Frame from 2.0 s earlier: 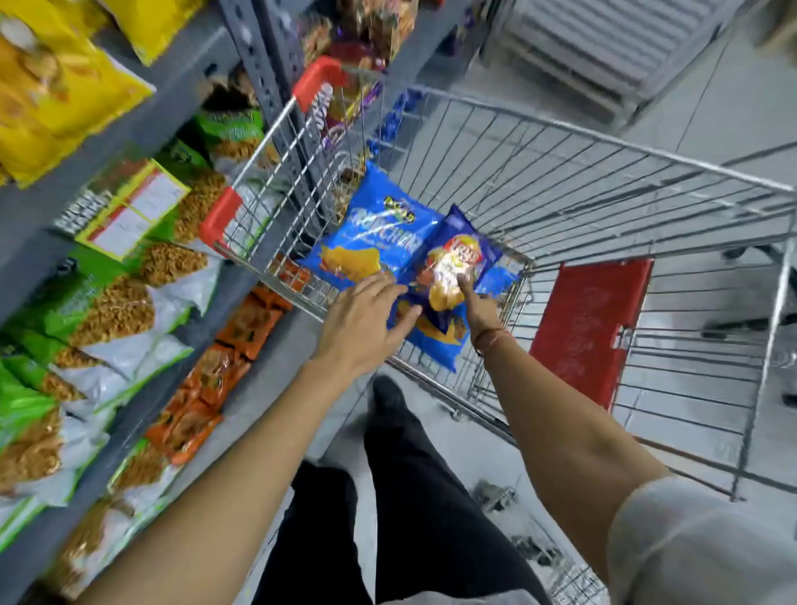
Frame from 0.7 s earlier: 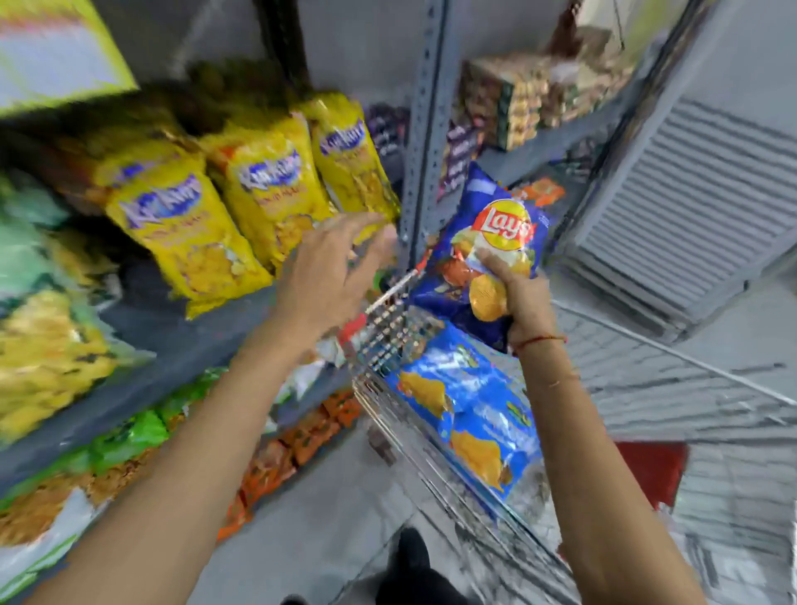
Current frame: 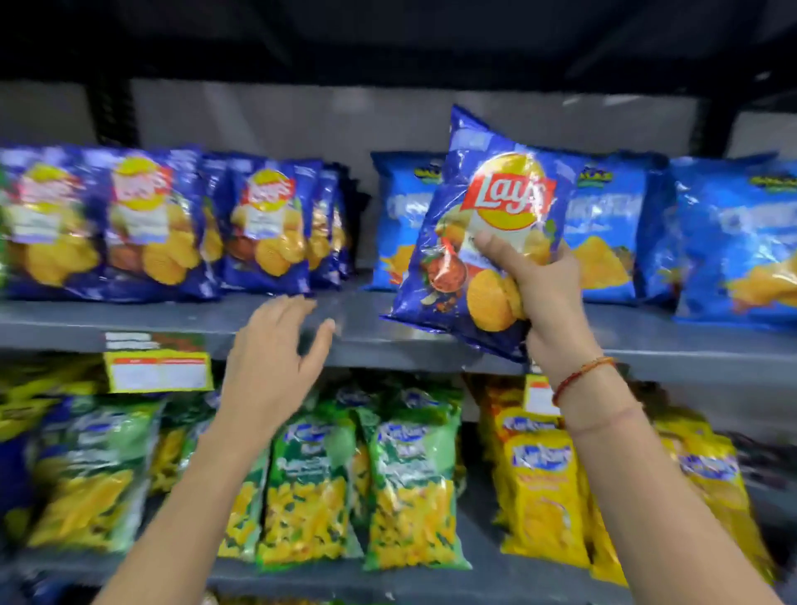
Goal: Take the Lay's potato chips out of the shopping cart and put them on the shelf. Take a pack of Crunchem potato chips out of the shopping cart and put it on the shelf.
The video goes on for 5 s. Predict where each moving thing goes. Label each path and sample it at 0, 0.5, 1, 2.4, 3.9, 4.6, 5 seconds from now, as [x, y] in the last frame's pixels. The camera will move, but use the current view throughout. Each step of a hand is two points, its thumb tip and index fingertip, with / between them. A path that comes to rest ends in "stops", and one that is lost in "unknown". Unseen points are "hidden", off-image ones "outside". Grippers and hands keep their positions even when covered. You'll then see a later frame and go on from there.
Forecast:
dark blue Lay's chips bag: [488, 237] [271, 211] [270, 229] hidden hidden hidden [315, 233]
blue Balaji Crunchem chips bag: hidden hidden hidden outside outside [640, 209] [571, 250]
left hand: [331, 323]/[312, 309] [297, 346]/[284, 333] [296, 342]/[285, 324] outside outside [652, 190]/[641, 184] [594, 217]/[565, 221]
right hand: [472, 242]/[497, 226] [266, 209]/[303, 202] [269, 229]/[317, 222] outside outside [730, 201]/[744, 190] [631, 233]/[638, 226]

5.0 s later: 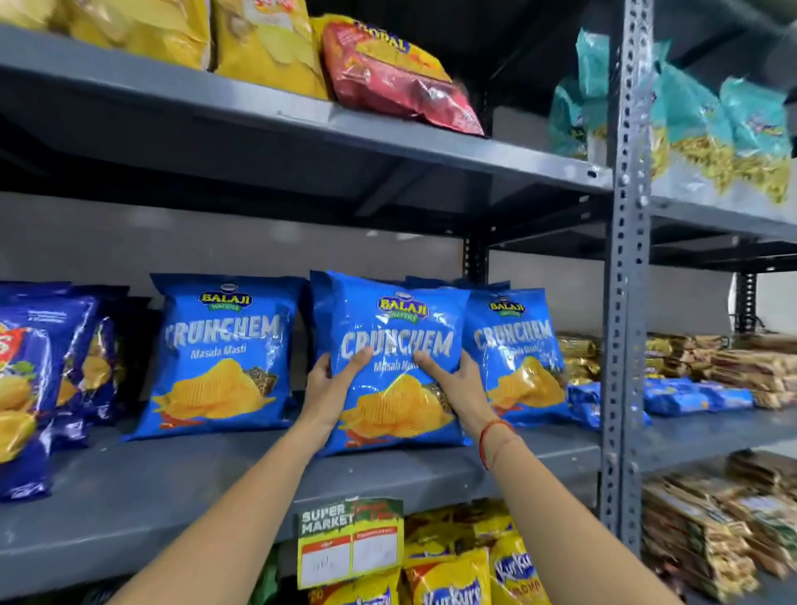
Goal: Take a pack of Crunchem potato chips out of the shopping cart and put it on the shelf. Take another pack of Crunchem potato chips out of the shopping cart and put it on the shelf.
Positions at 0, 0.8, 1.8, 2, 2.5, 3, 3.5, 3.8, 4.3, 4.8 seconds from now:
blue Balaji Crunchem chips bag: hidden hidden outside outside outside outside outside [528, 422] [254, 335] [217, 365]
left hand: [375, 348]/[360, 348] [484, 443]/[468, 414] outside outside outside outside outside [496, 517]/[453, 420] [204, 399]/[202, 350] [183, 398]/[182, 374]
right hand: [413, 357]/[424, 348] [545, 423]/[558, 419] outside outside outside outside outside [543, 460]/[565, 423] [265, 327]/[345, 311] [242, 349]/[289, 336]

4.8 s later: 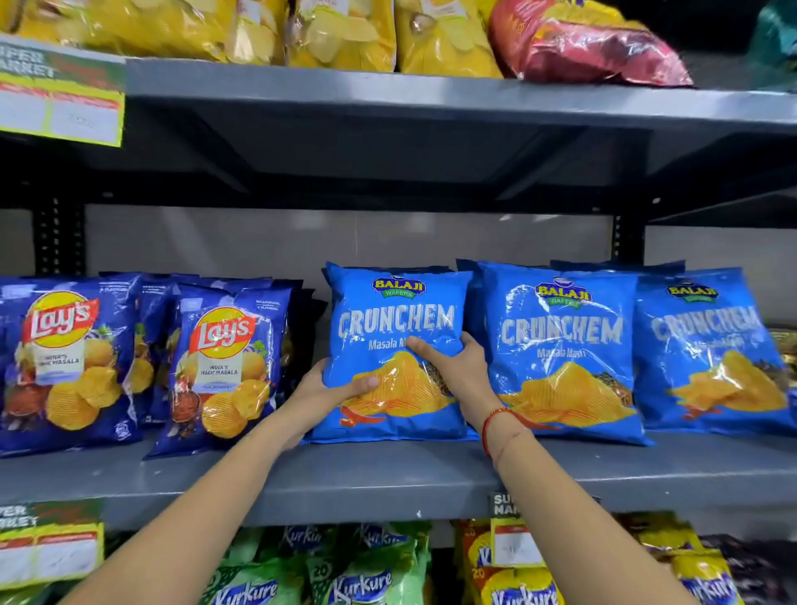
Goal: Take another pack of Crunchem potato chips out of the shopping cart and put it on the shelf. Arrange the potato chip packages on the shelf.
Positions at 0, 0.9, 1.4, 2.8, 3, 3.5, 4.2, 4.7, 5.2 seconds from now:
dark blue Lay's chips bag: [224, 368] [224, 368] [221, 364] [208, 352] stops
left hand: [381, 382]/[363, 359] [233, 451]/[212, 421] [178, 480]/[157, 479] [257, 408]/[242, 394] [328, 366]/[310, 352] [384, 370]/[348, 333] [372, 327]/[339, 297] [544, 343]/[492, 316] [541, 346]/[514, 338]
right hand: [415, 338]/[448, 327] [261, 377]/[304, 337] [211, 429]/[221, 394] [358, 321]/[380, 317] [419, 340]/[454, 328] [408, 330]/[437, 320] [447, 327]/[500, 293] [582, 333]/[639, 322] [571, 359]/[599, 334]

